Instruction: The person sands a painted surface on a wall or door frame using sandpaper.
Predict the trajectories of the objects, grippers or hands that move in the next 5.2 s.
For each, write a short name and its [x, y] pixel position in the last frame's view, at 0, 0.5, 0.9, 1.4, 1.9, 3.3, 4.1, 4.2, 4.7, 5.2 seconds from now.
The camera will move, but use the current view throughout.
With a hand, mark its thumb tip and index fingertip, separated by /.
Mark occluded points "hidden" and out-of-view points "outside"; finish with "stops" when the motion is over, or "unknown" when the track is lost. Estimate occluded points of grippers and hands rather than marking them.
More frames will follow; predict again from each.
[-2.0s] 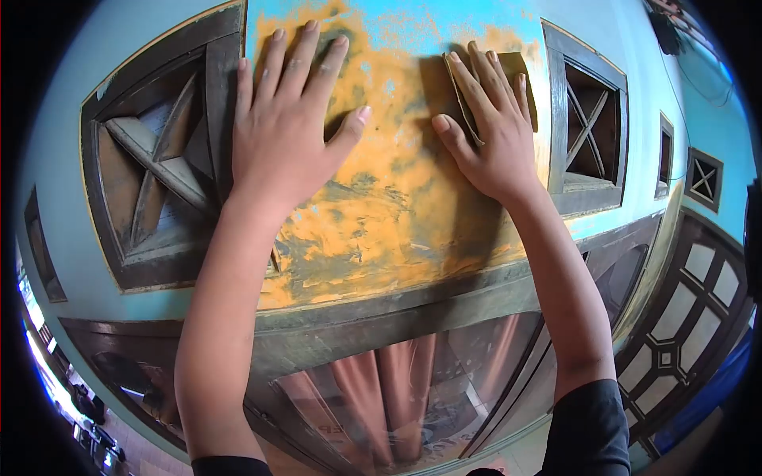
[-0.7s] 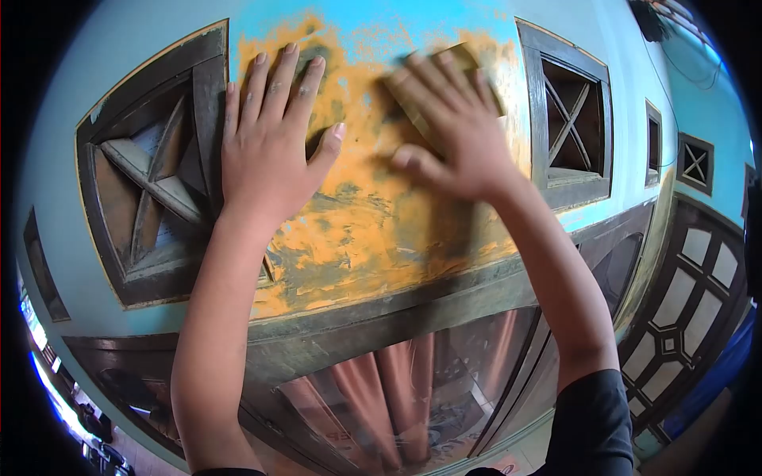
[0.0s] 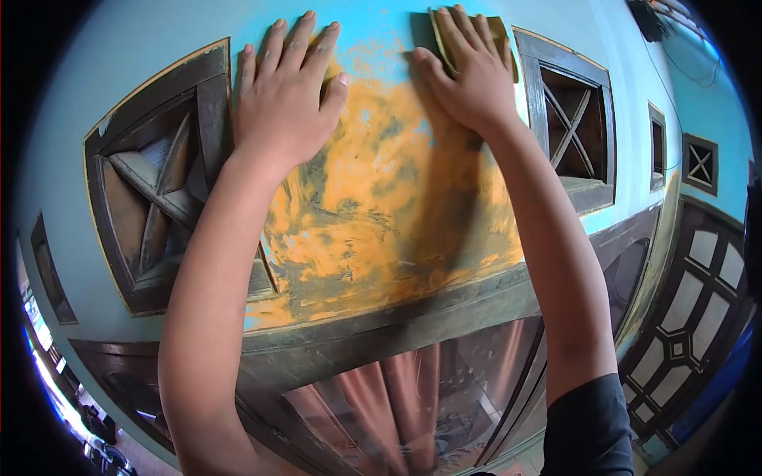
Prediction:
yellow-green sandpaper sheet: [474, 50] [425, 79] [423, 73] [392, 120] [368, 97] [473, 69] [491, 34] [471, 45] [401, 90] [394, 110]
left hand: [334, 74]/[331, 25] [310, 66]/[307, 23] [316, 71]/[305, 24] [320, 72]/[305, 22] [322, 74]/[309, 24] [309, 68]/[296, 29] [301, 74]/[295, 32] [301, 73]/[295, 31] [299, 76]/[293, 34] [305, 72]/[297, 32]
right hand: [419, 54]/[442, 9] [365, 131]/[359, 63] [380, 132]/[372, 54] [377, 179]/[357, 91] [348, 150]/[331, 67] [433, 84]/[443, 29] [427, 26]/outside [404, 41]/[436, 1] [345, 148]/[339, 77] [363, 168]/[337, 122]

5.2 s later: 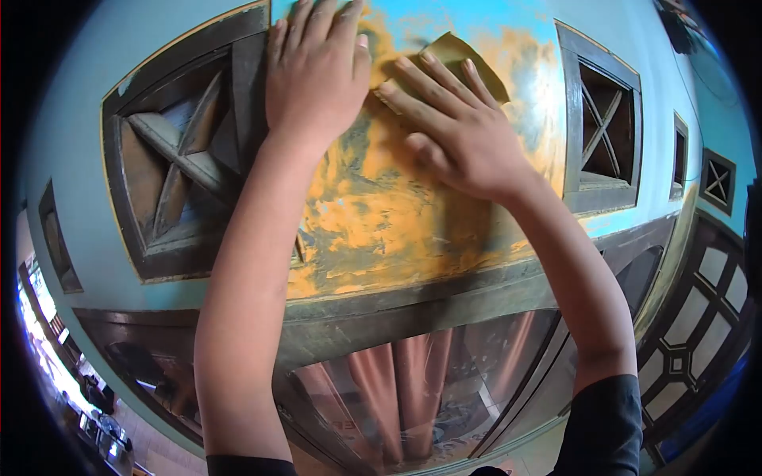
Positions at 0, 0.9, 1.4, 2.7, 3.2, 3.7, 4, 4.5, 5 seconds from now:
yellow-green sandpaper sheet: [445, 83] [445, 56] [463, 60] [376, 9] [369, 118] [376, 265] [303, 289] [232, 299] [215, 297]
left hand: [354, 36]/outside [453, 155]/[472, 104] [457, 100]/[503, 68] [410, 4]/outside [406, 147]/[385, 81] [413, 279]/[378, 235] [348, 305]/[301, 262] [294, 319]/[231, 277] [243, 327]/[229, 288]
right hand: [408, 138]/[386, 89] [481, 97]/[473, 83] [493, 119]/[488, 108] [508, 113]/[512, 76] [513, 127]/[516, 94] [486, 279]/[496, 241] [481, 284]/[496, 246] [476, 283]/[502, 244] [468, 284]/[504, 245]

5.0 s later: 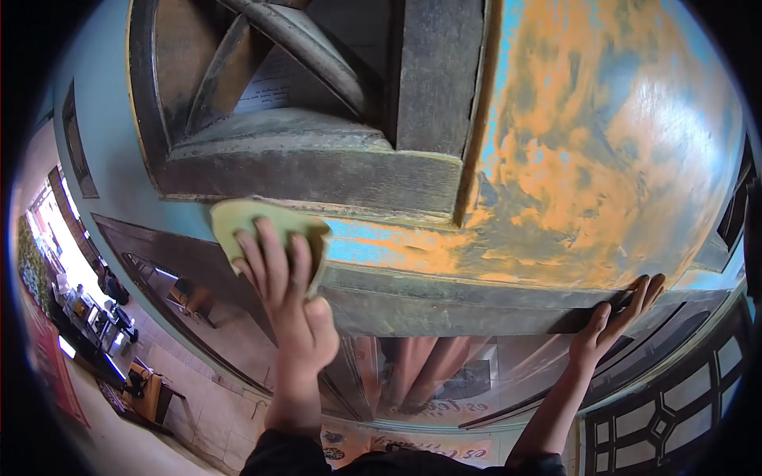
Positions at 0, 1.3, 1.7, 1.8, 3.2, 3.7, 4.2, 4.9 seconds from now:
yellow-green sandpaper sheet: [272, 242] [358, 255] [366, 249] [362, 235] [425, 242] [425, 213] [377, 229] [281, 227]
left hand: [313, 299]/[298, 227] [418, 304]/[387, 241] [424, 294]/[398, 231] [425, 291]/[399, 228] [480, 290]/[450, 221] [487, 273]/[451, 196] [441, 284]/[403, 210] [348, 274]/[308, 206]
right hand: [606, 304]/[648, 273] [622, 309]/[650, 274] [619, 312]/[642, 278] [619, 312]/[642, 279] [640, 311]/[657, 277] [638, 312]/[653, 280] [635, 310]/[650, 279] [624, 308]/[652, 274]

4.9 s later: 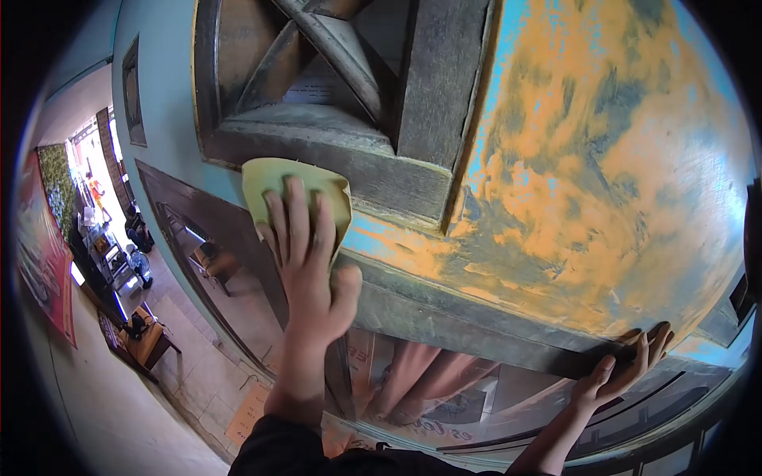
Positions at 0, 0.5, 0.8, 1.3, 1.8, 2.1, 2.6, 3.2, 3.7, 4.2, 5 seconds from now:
yellow-green sandpaper sheet: [298, 205] [272, 202] [249, 197] [242, 199] [249, 193] [280, 202] [355, 231] [498, 321] [574, 357] [617, 327] [668, 295]
left hand: [345, 257]/[325, 192] [307, 251]/[297, 198] [281, 245]/[266, 189] [271, 243]/[262, 192] [278, 242]/[267, 185] [318, 259]/[310, 197] [383, 284]/[382, 229] [499, 368]/[529, 336] [524, 385]/[546, 383] [557, 278]/[583, 226] [631, 222]/[661, 153]
right hand: [612, 360]/[649, 330] [607, 355]/[645, 331] [605, 352]/[645, 330] [602, 355]/[644, 333] [604, 357]/[645, 333] [602, 358]/[643, 333] [599, 358]/[640, 334] [595, 362]/[629, 335] [543, 426]/[546, 376] [595, 344]/[610, 270] [659, 282]/[675, 230]

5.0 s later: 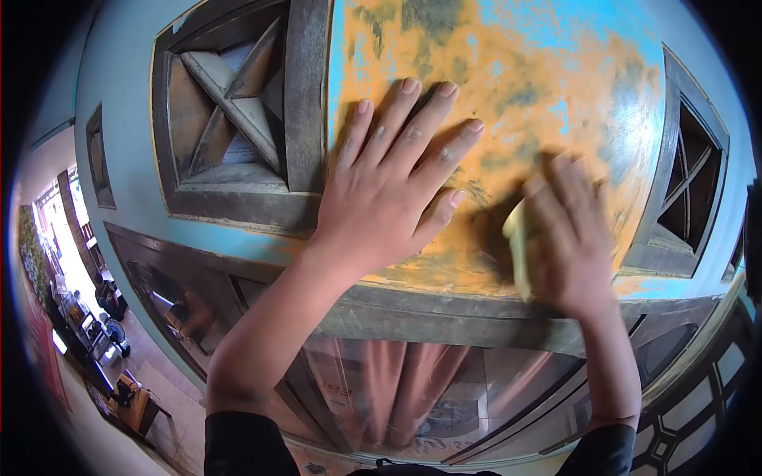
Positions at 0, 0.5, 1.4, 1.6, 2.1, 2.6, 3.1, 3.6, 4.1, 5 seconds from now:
yellow-green sandpaper sheet: [545, 240] [590, 212] [592, 204] [526, 269] [570, 204] [498, 224] [543, 149] [594, 102] [530, 114] [567, 89]
right hand: [536, 233]/[527, 184] [583, 198]/[586, 143] [587, 187]/[590, 134] [542, 246]/[527, 199] [568, 187]/[572, 132] [486, 223]/[470, 164] [543, 153]/[509, 90] [558, 95]/[554, 35] [503, 142]/[484, 81] [539, 103]/[530, 47]

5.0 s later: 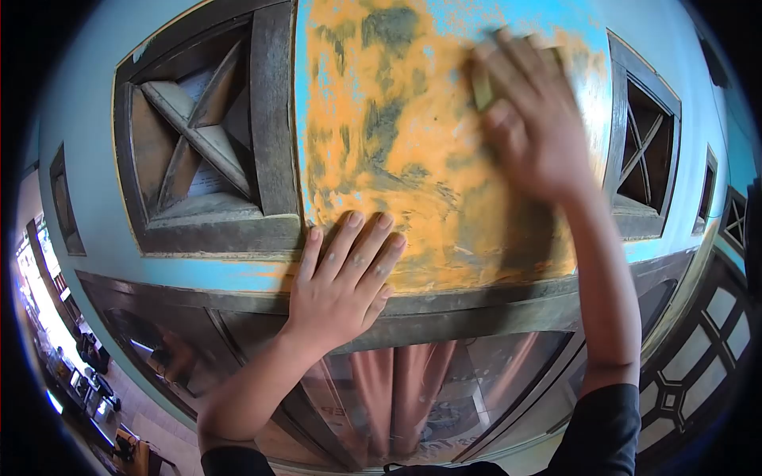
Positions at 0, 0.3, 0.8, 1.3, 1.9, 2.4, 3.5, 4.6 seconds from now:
yellow-green sandpaper sheet: [519, 86] [461, 110] [484, 29] [324, 90] [507, 41] [510, 90] [545, 116] [503, 154]
left hand: [387, 287]/[393, 236] [382, 302]/[380, 252] [382, 308]/[378, 256] unknown
right hand: [494, 102]/[482, 51] [440, 145]/[418, 87] [431, 36]/outside [281, 121]/[264, 62] [454, 35]/outside [469, 107]/[459, 50] [463, 192]/[469, 96] [470, 251]/[448, 138]

